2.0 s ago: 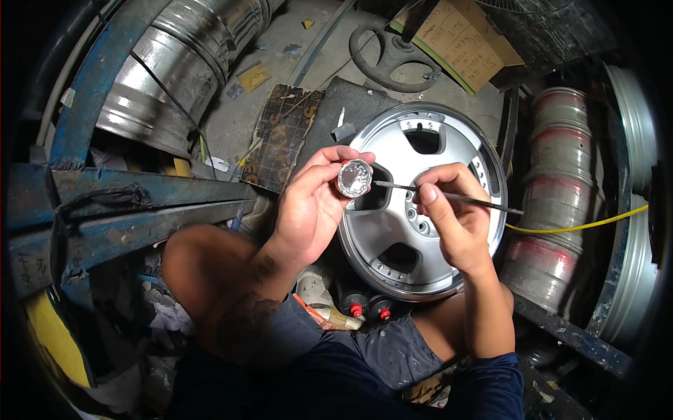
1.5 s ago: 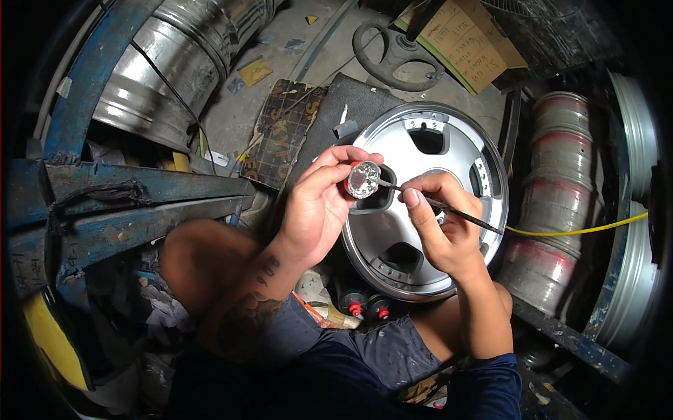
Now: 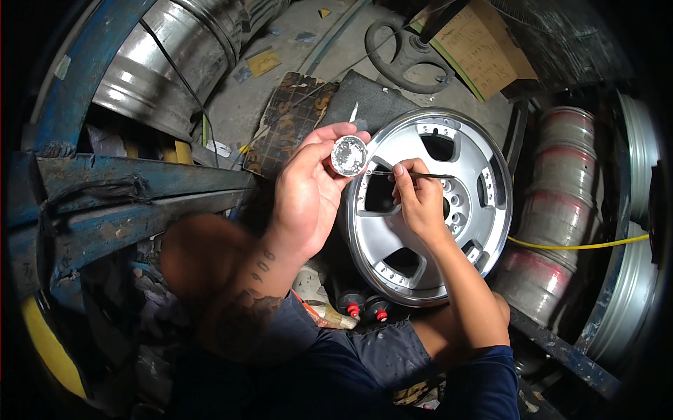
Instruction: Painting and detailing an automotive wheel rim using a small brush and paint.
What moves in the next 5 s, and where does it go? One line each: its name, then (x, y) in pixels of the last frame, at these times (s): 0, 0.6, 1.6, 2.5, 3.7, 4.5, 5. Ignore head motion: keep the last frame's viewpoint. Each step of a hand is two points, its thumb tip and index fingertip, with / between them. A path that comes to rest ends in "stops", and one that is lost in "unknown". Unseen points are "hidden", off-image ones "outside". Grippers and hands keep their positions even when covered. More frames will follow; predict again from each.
thin black paintbrush: (412, 174) (403, 172) (461, 194) (454, 168) (401, 169) (422, 164) (490, 188)
right hand: (398, 168)/(396, 175) (387, 169)/(389, 171) (454, 179)/(437, 184) (462, 154)/(441, 164) (386, 164)/(387, 168) (408, 155)/(401, 163) (488, 173)/(470, 178)

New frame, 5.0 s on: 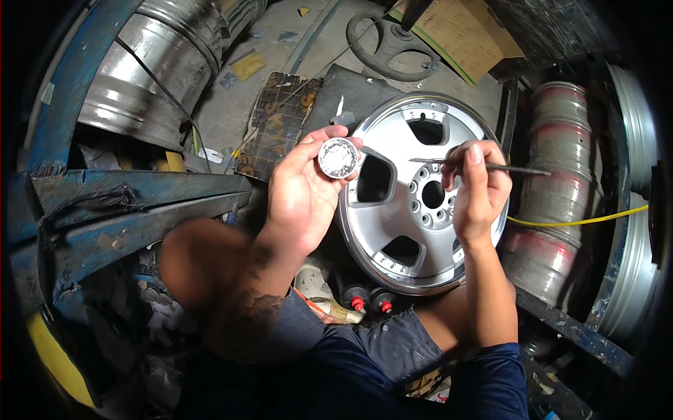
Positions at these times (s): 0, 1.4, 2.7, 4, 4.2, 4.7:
small red cap of silver paint: (338, 159) (321, 148) (318, 147) (356, 170) (358, 170) (351, 167)
thin black paintbrush: (480, 166) (433, 178) (386, 180) (450, 196) (439, 196) (440, 180)
left hand: (315, 140)/(341, 130) (297, 130)/(319, 120) (294, 130)/(318, 121) (334, 151)/(358, 142) (336, 152)/(360, 142) (331, 147)/(355, 138)
right hand: (476, 151)/(459, 157) (426, 167)/(413, 174) (369, 175)/(371, 176) (422, 189)/(419, 184) (413, 191)/(410, 184) (431, 169)/(416, 175)

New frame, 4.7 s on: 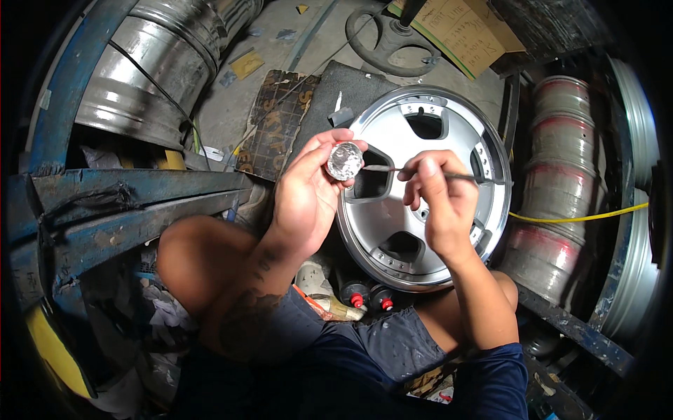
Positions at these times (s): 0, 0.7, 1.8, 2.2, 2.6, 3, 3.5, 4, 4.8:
small red cap of silver paint: (345, 162) (326, 149) (326, 151) (344, 167) (360, 179) (358, 178) (335, 158) stops
thin black paintbrush: (434, 174) (386, 170) (398, 167) (457, 175) (442, 203) (441, 199) (404, 181) (384, 188) (381, 190)
left hand: (324, 143)/(348, 133) (300, 133)/(325, 122) (301, 134)/(326, 123) (321, 147)/(347, 138) (339, 157)/(365, 150) (339, 157)/(365, 148) (312, 140)/(339, 130) unknown
right hand: (425, 163)/(410, 169) (373, 167)/(373, 170) (384, 160)/(383, 166) (446, 162)/(430, 167) (413, 195)/(410, 190) (416, 189)/(410, 186) (395, 173)/(385, 182) (367, 184)/(369, 184) (364, 187)/(366, 185)

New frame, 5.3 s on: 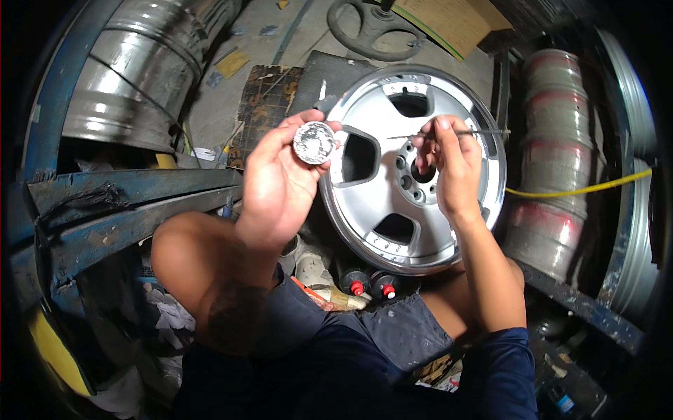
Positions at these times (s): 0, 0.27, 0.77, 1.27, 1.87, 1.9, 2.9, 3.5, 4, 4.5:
small red cap of silver paint: (313, 143) (305, 139) (310, 213) (384, 265) (388, 271) (389, 271) (334, 240) (322, 242) (326, 243) (327, 243)
thin black paintbrush: (450, 133) (494, 171) (471, 284) (454, 289) (444, 297) (444, 297) (435, 256) (408, 249) (403, 251) (403, 254)
left hand: (289, 125)/(315, 113) (283, 122)/(309, 113) (288, 202)/(309, 187) (366, 254)/(382, 241) (373, 263)/(390, 249) (373, 264)/(390, 249) (309, 237)/(325, 216) (297, 238)/(313, 218) (302, 238)/(317, 219) (303, 237)/(319, 218)
right hand: (443, 119)/(426, 132) (492, 159)/(472, 161) (473, 278)/(457, 271) (451, 281)/(433, 277) (439, 285)/(425, 279) (437, 285)/(425, 280) (418, 248)/(415, 247) (396, 246)/(397, 244) (392, 247)/(394, 244) (390, 248)/(393, 247)

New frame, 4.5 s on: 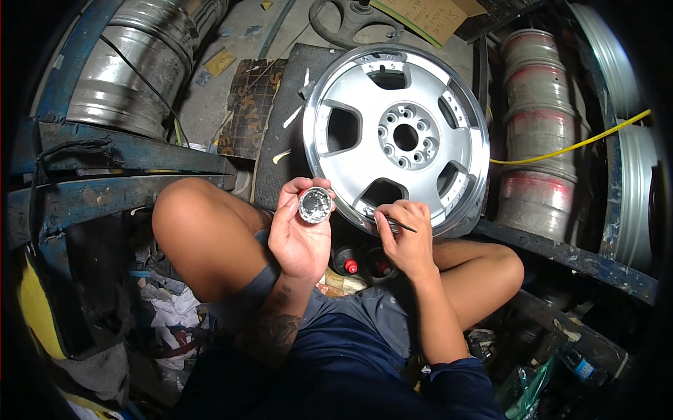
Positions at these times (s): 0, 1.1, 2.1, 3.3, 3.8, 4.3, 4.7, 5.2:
small red cap of silver paint: (314, 206) (363, 220) hidden (352, 215) (353, 213) (357, 217) stops
thin black paintbrush: (392, 220) (430, 249) (425, 227) (403, 227) (410, 228) (421, 247) (424, 246) (413, 226)
left hand: (290, 201)/(305, 182) (349, 211)/(360, 195) unknown
right hand: (379, 216)/(382, 214) (418, 242)/(415, 238) (415, 222)/(415, 223) (394, 221)/(396, 220) (400, 223)/(402, 221) (411, 237)/(409, 237) (407, 237)/(407, 238) (402, 219)/(404, 220)

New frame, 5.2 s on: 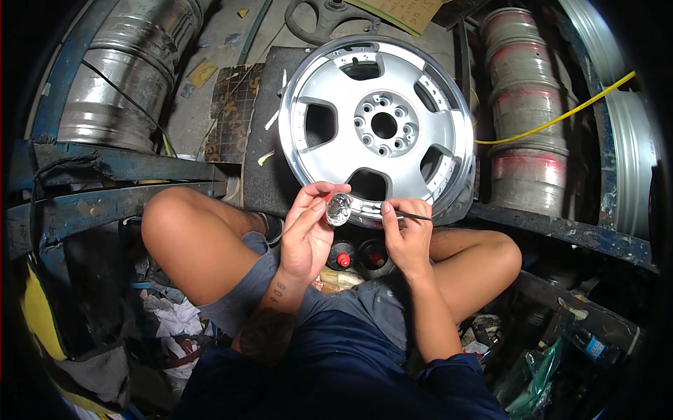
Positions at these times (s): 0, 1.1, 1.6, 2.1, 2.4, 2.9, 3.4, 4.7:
small red cap of silver paint: (338, 209) (336, 210) (355, 217) (363, 219) (348, 208) (341, 205) (340, 205) (349, 207)
thin black paintbrush: (399, 213) (389, 213) (430, 246) (422, 246) (443, 229) (408, 219) (402, 218) (429, 218)
left hand: (318, 204)/(329, 186) (316, 203)/(325, 185) (337, 210)/(349, 192) (348, 214)/(358, 195) (331, 204)/(342, 185) (322, 200)/(332, 183) (319, 199)/(332, 181) (331, 200)/(344, 184)
right hand: (386, 207)/(389, 208) (380, 207)/(382, 207) (422, 232)/(420, 232) (407, 235)/(407, 235) (432, 219)/(425, 223) (400, 213)/(401, 214) (392, 212)/(394, 213) (420, 210)/(416, 211)

